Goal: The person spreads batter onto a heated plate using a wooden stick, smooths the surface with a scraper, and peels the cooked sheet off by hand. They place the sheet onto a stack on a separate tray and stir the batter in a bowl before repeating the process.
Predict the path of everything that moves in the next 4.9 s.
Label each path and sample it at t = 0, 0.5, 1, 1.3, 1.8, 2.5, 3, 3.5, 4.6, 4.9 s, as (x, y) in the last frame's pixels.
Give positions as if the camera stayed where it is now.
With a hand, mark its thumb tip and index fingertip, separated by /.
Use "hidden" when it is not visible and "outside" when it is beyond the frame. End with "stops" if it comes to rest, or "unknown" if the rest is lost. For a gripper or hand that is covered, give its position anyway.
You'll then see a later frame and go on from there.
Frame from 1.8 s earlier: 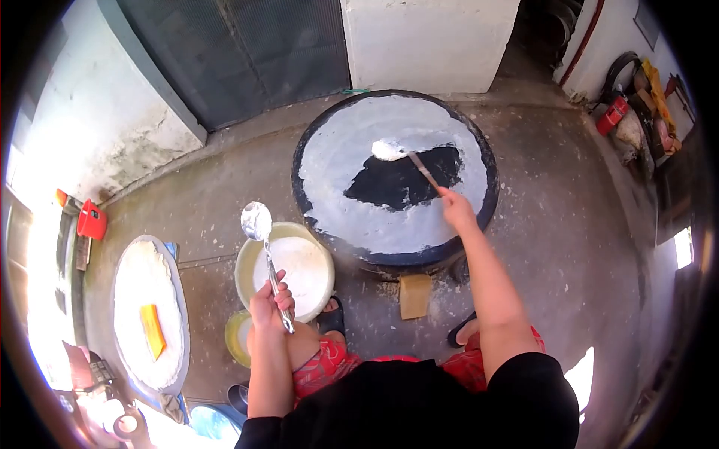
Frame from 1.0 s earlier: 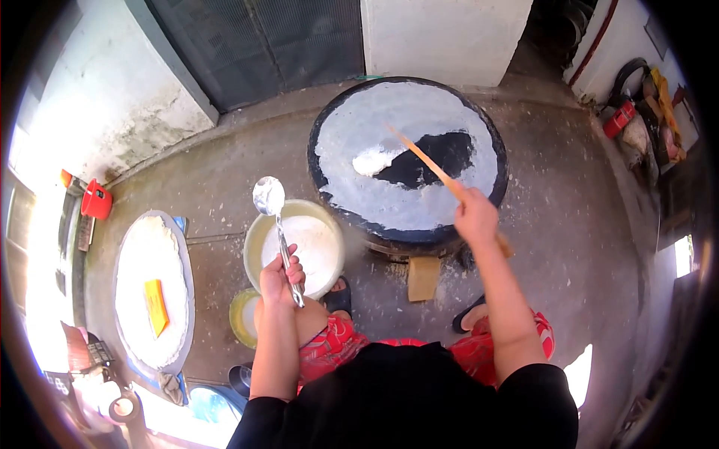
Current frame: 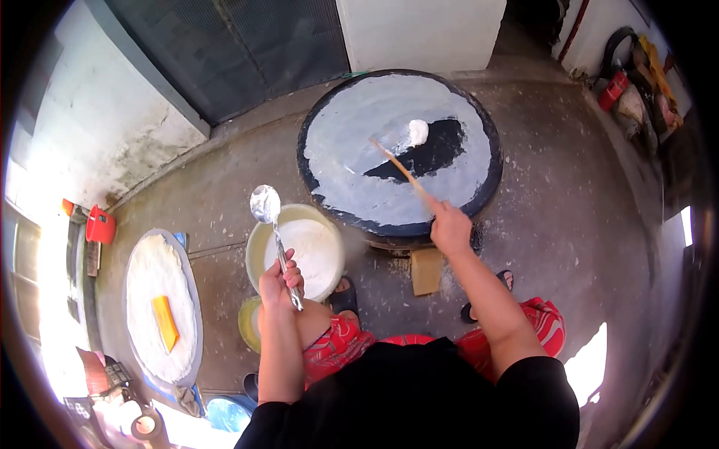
metal ladle: (277, 236) (280, 235) (282, 236) (283, 235) (282, 238) (274, 242) (275, 242) (280, 241) (343, 235) (365, 229)
wooden spreading stick: (412, 181) (462, 161) (479, 157) (469, 165) (437, 183) (440, 194) (406, 227) (462, 207) (469, 218) (436, 224)
left hand: (276, 258)/(289, 251) (279, 258)/(291, 250) (278, 257)/(291, 250) (279, 256)/(292, 249) (279, 256)/(292, 250) (275, 260)/(288, 255) (275, 260)/(288, 254) (277, 259)/(291, 254) (331, 274)/(346, 271) (363, 261)/(372, 265)
right hand: (444, 215)/(441, 194) (471, 207)/(473, 188) (497, 183)/(494, 175) (487, 186)/(483, 180) (464, 207)/(460, 200) (456, 232)/(449, 212) (435, 254)/(432, 232) (468, 250)/(469, 227) (476, 251)/(475, 239) (456, 259)/(454, 246)

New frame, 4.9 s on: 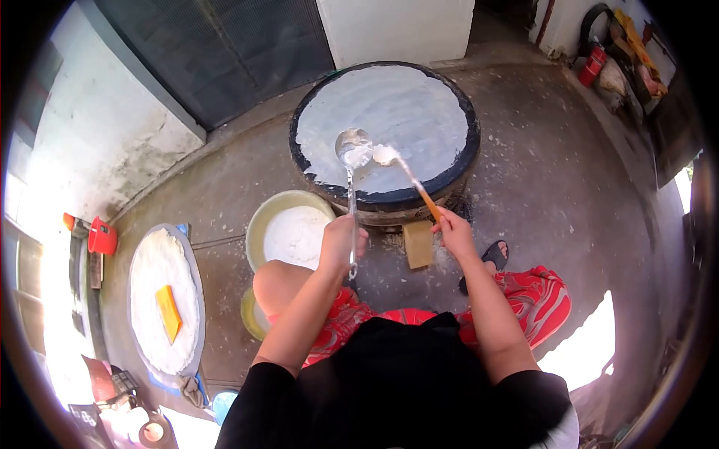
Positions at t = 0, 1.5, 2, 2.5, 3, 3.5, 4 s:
metal ladle: (351, 189) (289, 249) stops
wooden spreading stick: (419, 187) (424, 162) (426, 142) (421, 129) (427, 150) (404, 196) (440, 200)
left hand: (350, 218)/(359, 222) (292, 285)/(303, 284) (269, 288)/(269, 278) (280, 285)/(271, 271) stops
right hand: (442, 218)/(439, 207) (437, 208)/(443, 178) (437, 169)/(436, 153) (435, 152)/(432, 140) (436, 160)/(428, 151) (428, 201)/(420, 189) (458, 237)/(453, 226)

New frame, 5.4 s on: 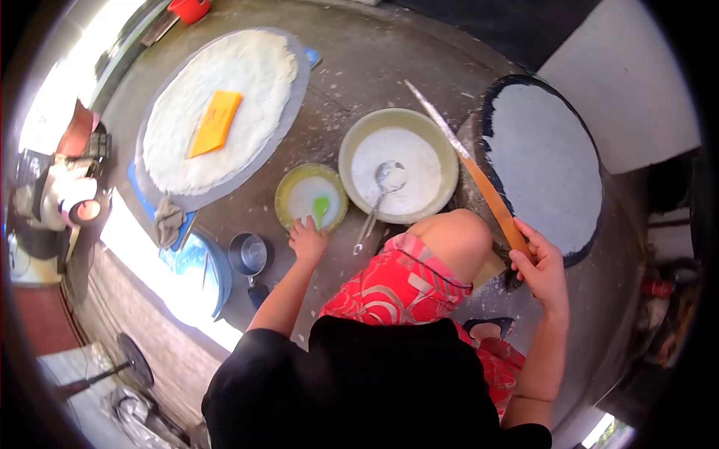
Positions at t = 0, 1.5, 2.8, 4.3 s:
wooden spreading stick: (476, 174) (359, 201) (419, 163) (407, 161)
orange scraper: (215, 123) (215, 123) (218, 117) (512, 181)
green plastic spoon: (319, 216) (299, 209) (326, 228) (326, 228)
left hand: (322, 231)/(306, 216) (307, 233)/(310, 238) (239, 131)/(212, 133) (491, 193)/(522, 185)
right hand: (514, 254)/(515, 223) (382, 201)/(369, 195) (437, 232)/(434, 227) (526, 289)/(553, 277)

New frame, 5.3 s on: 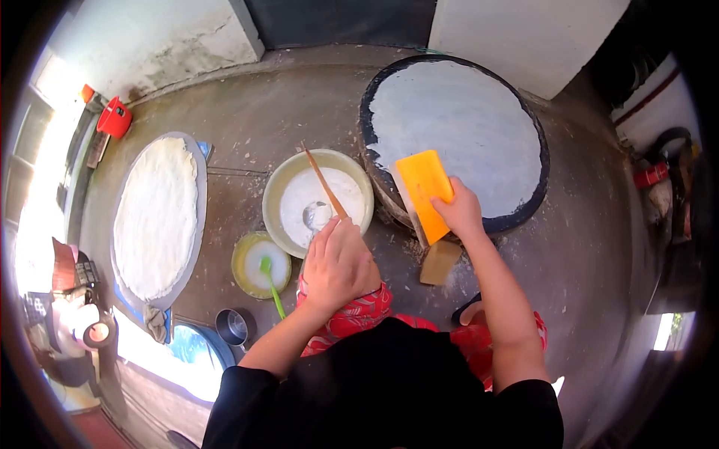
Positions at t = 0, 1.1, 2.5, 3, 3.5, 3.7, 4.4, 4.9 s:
orange scraper: (425, 196) (432, 209) (433, 285) (444, 277) (478, 270) (507, 251) (558, 172) (532, 101)
left hand: (362, 257)/(355, 232) (345, 253)/(338, 227) (249, 252)/(249, 250) (254, 247)/(243, 233) (281, 239)/(278, 226) (310, 248)/(302, 226) (356, 237)/(348, 209) (376, 203)/(366, 181)
right hand: (434, 199)/(444, 185) (450, 208)/(455, 170) (453, 298)/(469, 254) (465, 288)/(477, 249) (495, 279)/(509, 243) (521, 260)/(535, 229) (563, 175)/(580, 168) (543, 107)/(550, 92)

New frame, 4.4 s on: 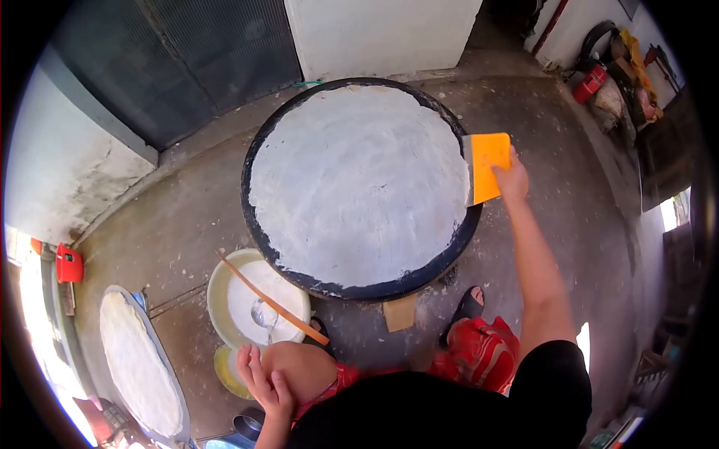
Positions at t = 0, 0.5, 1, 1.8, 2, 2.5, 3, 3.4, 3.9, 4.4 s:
orange scraper: (488, 167) (429, 93) (360, 70) (312, 305) (304, 350) (495, 197) (412, 312) (366, 336) (284, 293) (267, 266)
left hand: (275, 372)/(255, 351) (279, 332)/(262, 311) (264, 312)/(250, 301) (266, 370)/(247, 352) (263, 384)/(245, 366) (257, 390)/(244, 375) (262, 387)/(250, 373) (259, 390)/(247, 376) (262, 388)/(247, 374) (272, 383)/(254, 367)
right hand: (495, 166)/(513, 147) (444, 92)/(445, 71) (375, 62)/(366, 46) (313, 336)/(315, 332) (328, 335)/(324, 331) (500, 199)/(510, 191) (418, 320)/(431, 305) (395, 346)/(382, 340) (315, 304)/(300, 293) (296, 281)/(289, 266)

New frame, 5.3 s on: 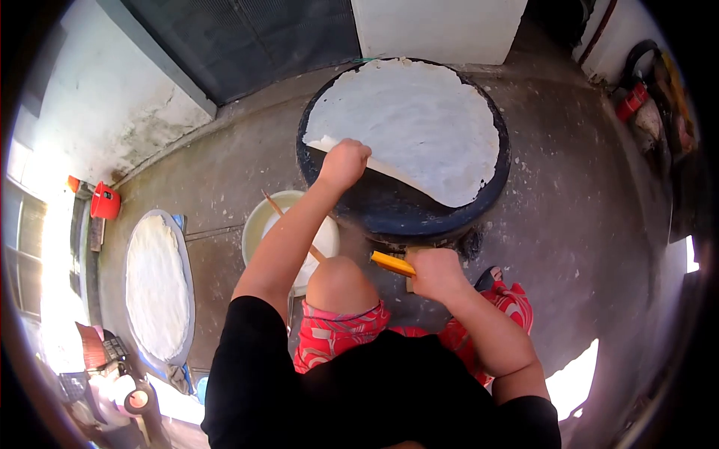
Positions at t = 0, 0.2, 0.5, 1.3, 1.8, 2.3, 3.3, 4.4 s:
orange scraper: (392, 264) (394, 259) (392, 260) (413, 255) (401, 228) (224, 139) (218, 285) (166, 298)
thin round white cooked sheet: (404, 130) (410, 120) (419, 106) (380, 155) (277, 159) (172, 207) (149, 298) (148, 297)
left hand: (363, 157)/(366, 155) (371, 124)/(374, 121) (367, 112)/(375, 103) (304, 202)/(298, 208) (207, 121)/(211, 115) (92, 215)/(92, 200) (167, 353)/(164, 344) (169, 310)/(172, 308)
right hand: (418, 274)/(415, 267) (419, 271)/(417, 264) (418, 271)/(416, 266) (433, 258)/(430, 240) (421, 170)/(422, 154) (194, 91)/(199, 82) (196, 247)/(195, 234) (208, 278)/(214, 276)

